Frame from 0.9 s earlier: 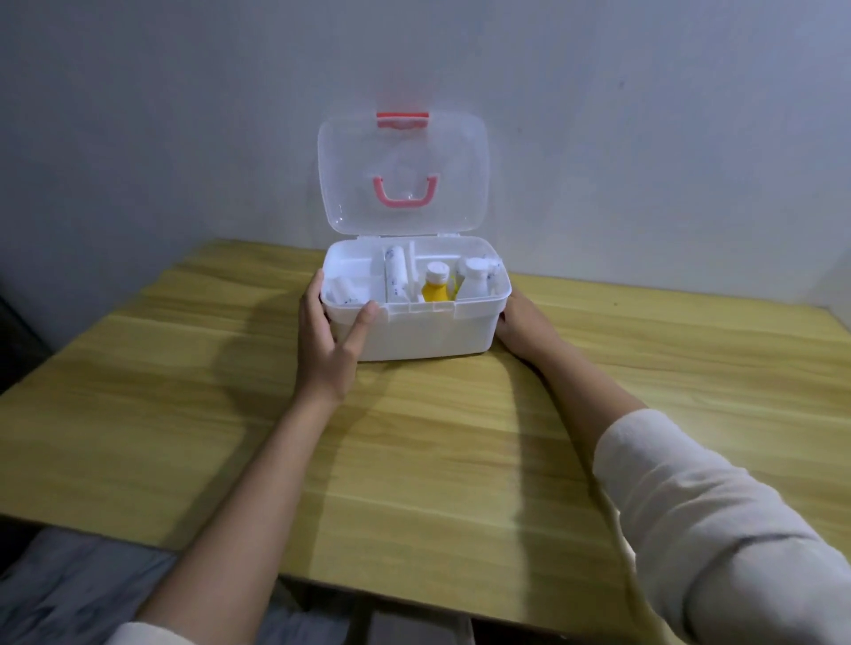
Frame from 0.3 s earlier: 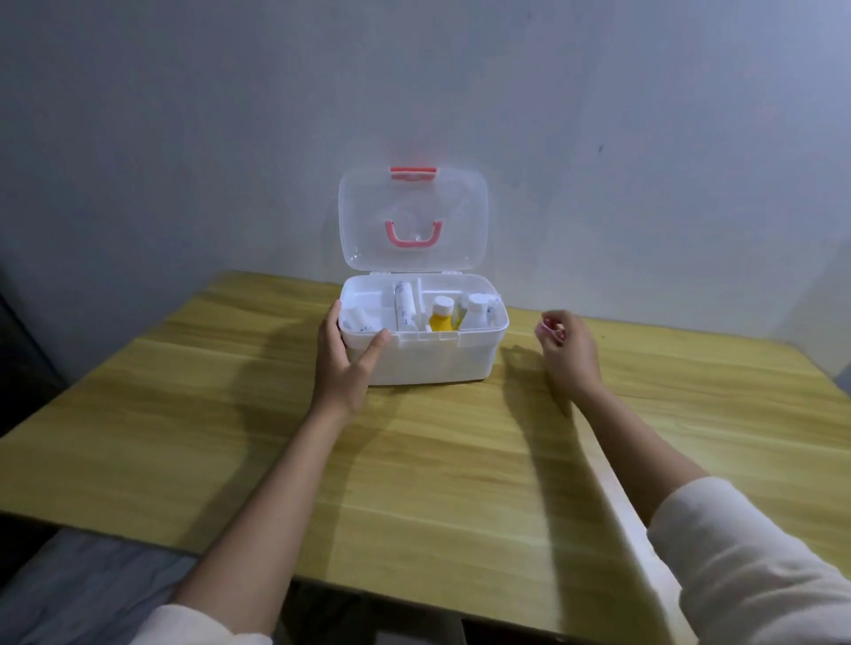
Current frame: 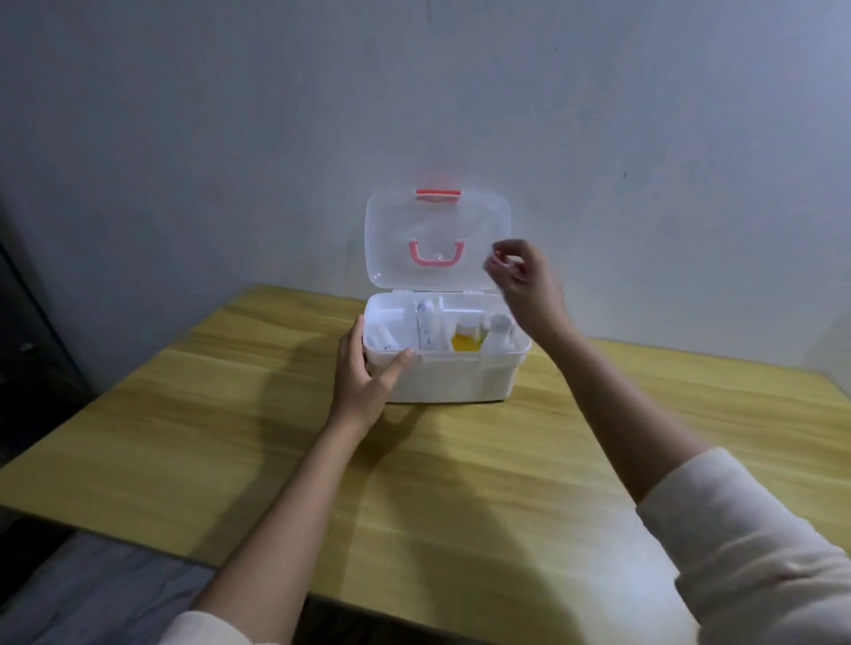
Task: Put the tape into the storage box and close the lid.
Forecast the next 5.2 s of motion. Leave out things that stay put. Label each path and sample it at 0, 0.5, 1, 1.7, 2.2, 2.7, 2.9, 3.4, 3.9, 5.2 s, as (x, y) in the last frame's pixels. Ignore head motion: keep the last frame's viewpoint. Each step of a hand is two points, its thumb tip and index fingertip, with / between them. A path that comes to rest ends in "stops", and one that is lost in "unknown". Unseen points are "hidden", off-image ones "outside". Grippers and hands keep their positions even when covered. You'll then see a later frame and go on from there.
white plastic first aid box with clear lid: (445, 350) (444, 349) (441, 350) (444, 348) (447, 346) (450, 344) (452, 340) (451, 340) (452, 341) (586, 345)
pair of small red and white tape rolls: (508, 265) (390, 307) (390, 312) (398, 310) stops
left hand: (409, 348)/(366, 313) (416, 347)/(373, 311) (410, 348)/(376, 313) (412, 347)/(374, 313) (410, 346)/(377, 312) (415, 348)/(382, 313) (415, 349)/(384, 308) (412, 332)/(383, 310) (406, 335)/(385, 312) (548, 320)/(507, 301)
right hand: (495, 263)/(498, 253) (382, 310)/(381, 298) (385, 311)/(396, 300) (463, 233)/(459, 243) (521, 221)/(503, 230) (538, 281)/(518, 275) (534, 311)/(525, 297) (481, 309)/(473, 310) (466, 356)/(468, 317) (649, 320)/(672, 315)

